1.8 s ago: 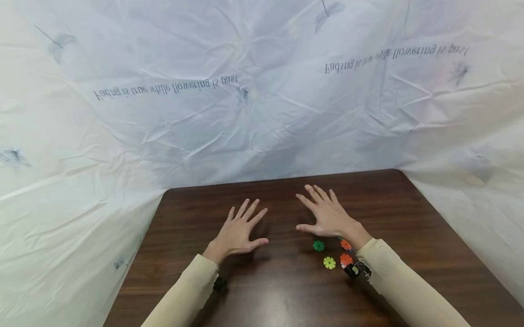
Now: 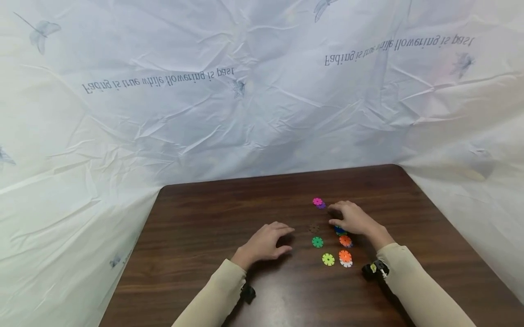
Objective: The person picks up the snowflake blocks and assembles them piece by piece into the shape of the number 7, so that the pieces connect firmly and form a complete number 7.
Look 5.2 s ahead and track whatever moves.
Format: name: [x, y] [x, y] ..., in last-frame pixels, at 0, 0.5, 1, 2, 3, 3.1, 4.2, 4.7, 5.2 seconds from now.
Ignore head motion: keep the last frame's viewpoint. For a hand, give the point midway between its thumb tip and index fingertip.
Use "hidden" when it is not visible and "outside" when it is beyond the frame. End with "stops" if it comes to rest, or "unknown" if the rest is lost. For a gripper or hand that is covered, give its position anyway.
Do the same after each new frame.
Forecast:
dark green snowflake block: [317, 242] [317, 242] [317, 242] [292, 239] [280, 238] [279, 237] [269, 221] stops
light green snowflake block: hidden [337, 222] [337, 222] [336, 222] [328, 217] [327, 216] [295, 208] [291, 208] [288, 209]
left hand: [295, 241] [304, 245] [311, 246] [296, 245] [283, 243] [282, 241] [273, 222] stops
right hand: [332, 217] [336, 222] [336, 224] [335, 224] [327, 220] [325, 219] [294, 211] [290, 212] [289, 210]

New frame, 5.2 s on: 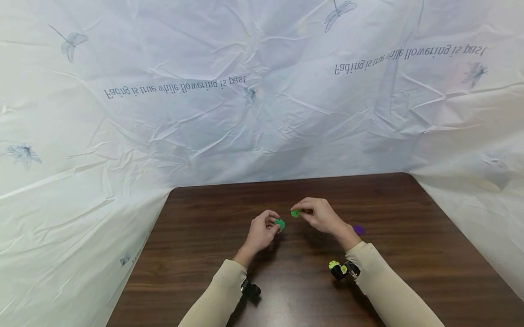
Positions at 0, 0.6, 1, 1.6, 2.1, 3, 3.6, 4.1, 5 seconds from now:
light green snowflake block: [296, 213] [291, 215] [288, 217] [287, 218] stops
right hand: [297, 214] [295, 215] [294, 217] [293, 216] [293, 219] [294, 221] [305, 217] [314, 219] [320, 234]

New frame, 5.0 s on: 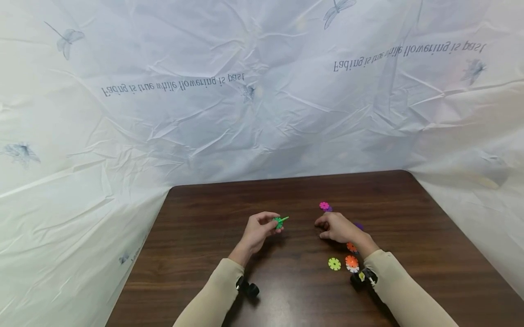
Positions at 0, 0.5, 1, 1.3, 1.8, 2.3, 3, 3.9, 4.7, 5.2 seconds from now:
brown snowflake block: [320, 230] [320, 231] [316, 228] [312, 224] [301, 220] [296, 220] stops
right hand: [320, 232] [320, 234] [318, 227] [313, 224] [305, 219] [300, 219] [298, 218] [297, 218] [295, 218] [303, 213]

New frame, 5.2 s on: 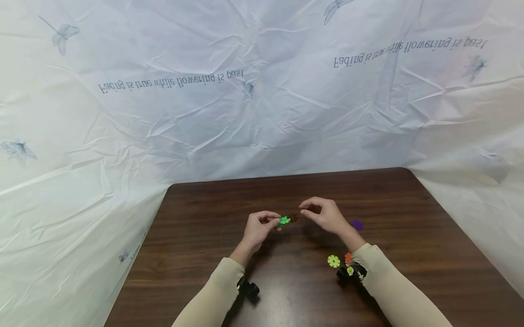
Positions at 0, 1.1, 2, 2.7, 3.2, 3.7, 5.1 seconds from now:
dark green snowflake block: [280, 223] [277, 221] [273, 220] stops
translucent gray snowflake block: hidden hidden [333, 212] [333, 211] [329, 211] [323, 209] [299, 211]
right hand: [303, 211] [328, 203] [334, 210] [335, 213] [333, 212] [326, 207] [302, 208]

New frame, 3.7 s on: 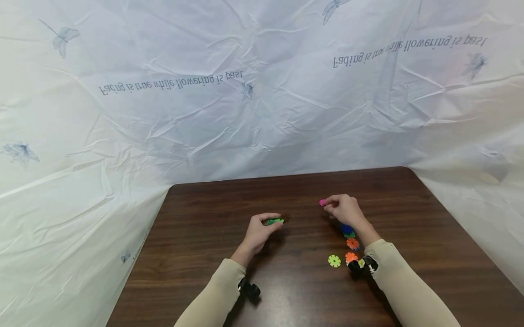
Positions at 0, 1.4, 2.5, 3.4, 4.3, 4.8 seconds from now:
translucent gray snowflake block: [323, 209] [300, 212] [296, 213] [295, 213] [293, 215] [294, 218]
right hand: [327, 208] [303, 208] [300, 211] [300, 211] [298, 213] [299, 217]

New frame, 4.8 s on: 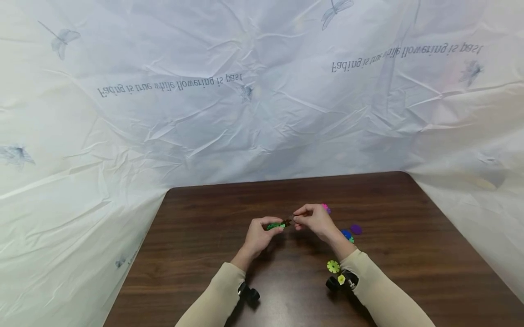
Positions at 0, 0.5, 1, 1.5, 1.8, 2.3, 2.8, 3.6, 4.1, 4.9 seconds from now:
right hand: [296, 219] [297, 219] [296, 218] [302, 213] [312, 210] [328, 210] [341, 211] [350, 218] [352, 223] [357, 228]

